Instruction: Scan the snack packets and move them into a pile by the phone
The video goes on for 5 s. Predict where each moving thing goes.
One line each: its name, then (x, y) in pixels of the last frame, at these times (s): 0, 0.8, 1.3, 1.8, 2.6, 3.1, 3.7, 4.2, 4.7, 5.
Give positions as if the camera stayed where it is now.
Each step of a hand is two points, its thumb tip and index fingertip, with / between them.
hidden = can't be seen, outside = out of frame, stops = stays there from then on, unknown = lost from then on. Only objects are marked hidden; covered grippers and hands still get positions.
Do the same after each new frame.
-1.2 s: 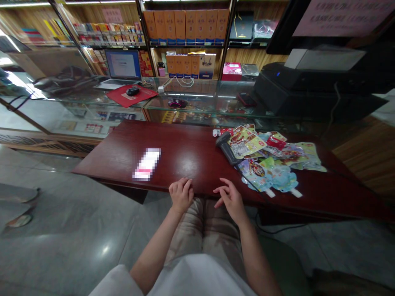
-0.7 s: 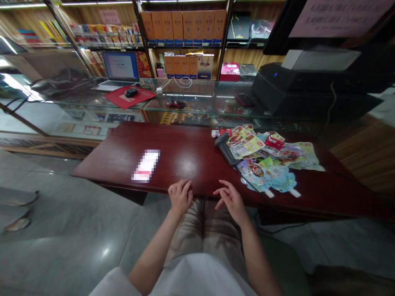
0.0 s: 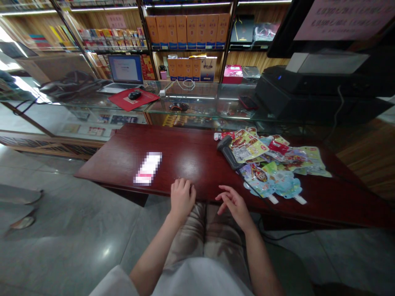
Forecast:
black handheld barcode scanner: (228, 153) (227, 149) (244, 147) (274, 158) (240, 172) (237, 170) (235, 170) (238, 164) (194, 146) (172, 144)
yellow-green snack packet: (251, 149) (251, 149) (251, 149) (253, 149) (216, 139) (214, 138) (211, 138) (195, 137) (154, 133) (139, 138)
left hand: (193, 186)/(194, 186) (216, 159)/(219, 158) (225, 155)/(226, 152) (237, 155)/(233, 151) (212, 144)/(210, 143) (211, 143)/(210, 143) (211, 143)/(210, 142) (195, 142)/(194, 140) (155, 138)/(154, 140) (139, 142)/(139, 144)
right hand: (223, 193)/(220, 188) (227, 159)/(232, 150) (241, 159)/(246, 148) (263, 165)/(265, 166) (233, 183)/(234, 178) (230, 182)/(231, 178) (228, 182)/(233, 183) (229, 175)/(233, 176) (190, 154)/(193, 153) (170, 151)/(173, 152)

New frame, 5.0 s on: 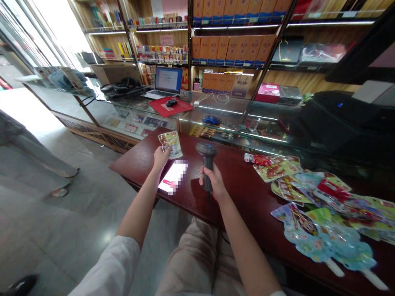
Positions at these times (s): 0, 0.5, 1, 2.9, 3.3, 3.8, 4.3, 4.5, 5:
black handheld barcode scanner: (207, 160) (215, 162) (251, 174) hidden (328, 207) (303, 199) (281, 191) stops
yellow-green snack packet: (277, 169) (277, 169) (277, 169) (285, 168) (265, 160) (252, 153) (249, 152) stops
left hand: (170, 148)/(168, 150) (166, 147)/(164, 147) (213, 163)/(213, 159) (271, 178)/(270, 174) (264, 166)/(262, 163) (250, 159)/(248, 158) (247, 158)/(246, 158) stops
right hand: (204, 168)/(206, 169) (211, 170)/(210, 168) (248, 185)/(244, 180) unknown

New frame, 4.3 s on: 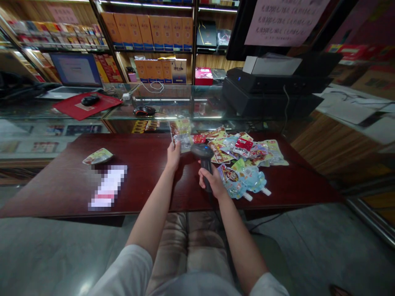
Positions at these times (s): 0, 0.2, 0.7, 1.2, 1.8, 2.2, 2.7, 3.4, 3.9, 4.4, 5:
black handheld barcode scanner: (204, 160) (204, 160) (204, 161) (203, 160) (184, 152) (177, 152) (150, 152) (185, 146) (220, 146) stops
yellow-green snack packet: (181, 134) (180, 134) (181, 134) (178, 136) (142, 140) (105, 147) (111, 154) stops
red and white snack packet: (199, 139) (199, 139) (199, 139) (199, 139) (199, 139) (199, 139) (199, 139) (199, 139) (197, 139) (191, 140) (182, 141)
left hand: (179, 141)/(181, 141) (178, 141)/(181, 141) (178, 141)/(181, 141) (175, 141)/(176, 140) (138, 143)/(130, 138) (102, 148)/(93, 144) (93, 156)/(81, 150) (176, 147)/(178, 142) (207, 144)/(202, 135) (195, 139)/(196, 137) (182, 143)/(179, 138)
right hand: (201, 169)/(199, 163) (201, 171)/(199, 165) (201, 172)/(201, 167) (200, 171)/(199, 164) (180, 163)/(178, 154) (174, 163)/(173, 153) (147, 163)/(147, 155) (182, 155)/(180, 148) (217, 152)/(218, 154) (217, 153)/(219, 155) (216, 154)/(218, 157)

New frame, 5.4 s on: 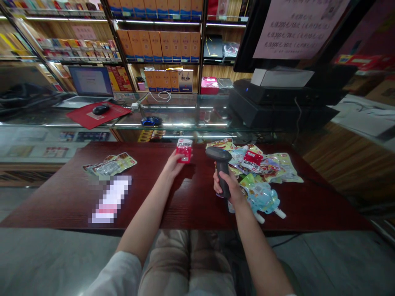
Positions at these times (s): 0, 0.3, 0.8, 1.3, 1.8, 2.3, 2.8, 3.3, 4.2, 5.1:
black handheld barcode scanner: (221, 164) (201, 156) (189, 162) (188, 164) (188, 165) (187, 166) (186, 166) (184, 165) (136, 161) (156, 155)
red and white snack packet: (184, 150) (173, 146) (168, 143) (169, 143) (168, 143) (169, 143) (169, 142) (169, 142) (106, 159) (110, 164)
left hand: (185, 155)/(184, 146) (173, 146)/(172, 144) (168, 144)/(168, 142) (169, 143)/(168, 142) (169, 144)/(169, 144) (169, 144)/(169, 144) (169, 144)/(170, 144) (168, 146)/(169, 144) (105, 159)/(102, 156) (135, 153)/(137, 151)
right hand: (219, 172)/(218, 170) (199, 167)/(199, 161) (185, 173)/(188, 167) (184, 176)/(186, 170) (184, 176)/(185, 171) (183, 177)/(185, 173) (183, 178)/(187, 174) (180, 176)/(183, 170) (130, 173)/(136, 165) (151, 166)/(155, 160)

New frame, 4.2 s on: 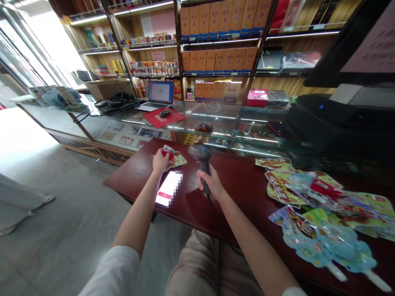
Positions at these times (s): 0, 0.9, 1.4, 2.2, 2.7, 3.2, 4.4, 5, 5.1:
black handheld barcode scanner: (202, 161) (220, 161) (302, 179) (342, 196) (348, 203) (348, 201) (259, 167) (245, 171) (245, 171)
yellow-green snack packet: (273, 164) (273, 164) (273, 164) (273, 164) (273, 164) (279, 164) (228, 148) (221, 148) (222, 149)
left hand: (169, 154)/(166, 150) (193, 153)/(193, 152) (272, 181)/(268, 173) (293, 203)/(288, 181) (292, 201)/(287, 183) (267, 167)/(274, 161) (226, 149)/(224, 149) (220, 149)/(218, 150) (221, 150)/(219, 150)
right hand: (199, 171)/(200, 165) (216, 169)/(216, 164) (292, 186)/(290, 184) (331, 203)/(331, 202) (341, 210)/(336, 203) (340, 209)/(334, 202) (257, 176)/(255, 171) (242, 179)/(241, 175) (242, 180)/(241, 175)

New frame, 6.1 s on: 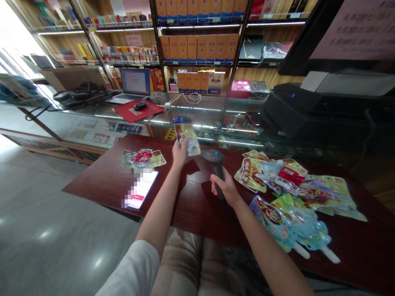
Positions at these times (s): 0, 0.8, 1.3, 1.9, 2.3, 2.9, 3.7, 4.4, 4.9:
black handheld barcode scanner: (216, 165) (204, 162) (204, 162) (211, 160) (248, 157) (265, 167) (269, 167) stops
yellow-green snack packet: (187, 139) (145, 138) (153, 149) (147, 151) stops
yellow-green snack packet: (252, 173) (252, 173) (252, 173) (252, 173) (247, 174) (240, 174) (240, 167) (241, 165) hidden
left hand: (186, 141)/(185, 140) (144, 149)/(146, 142) (161, 157)/(158, 150) (191, 158)/(189, 156) (243, 177)/(241, 172) (241, 169)/(239, 167) (240, 168)/(238, 160) (242, 169)/(235, 165) unknown
right hand: (211, 175)/(215, 172) (199, 171)/(201, 165) (200, 172)/(203, 168) (205, 171)/(210, 167) (243, 170)/(244, 165) (260, 176)/(261, 174) (262, 176)/(264, 175) stops

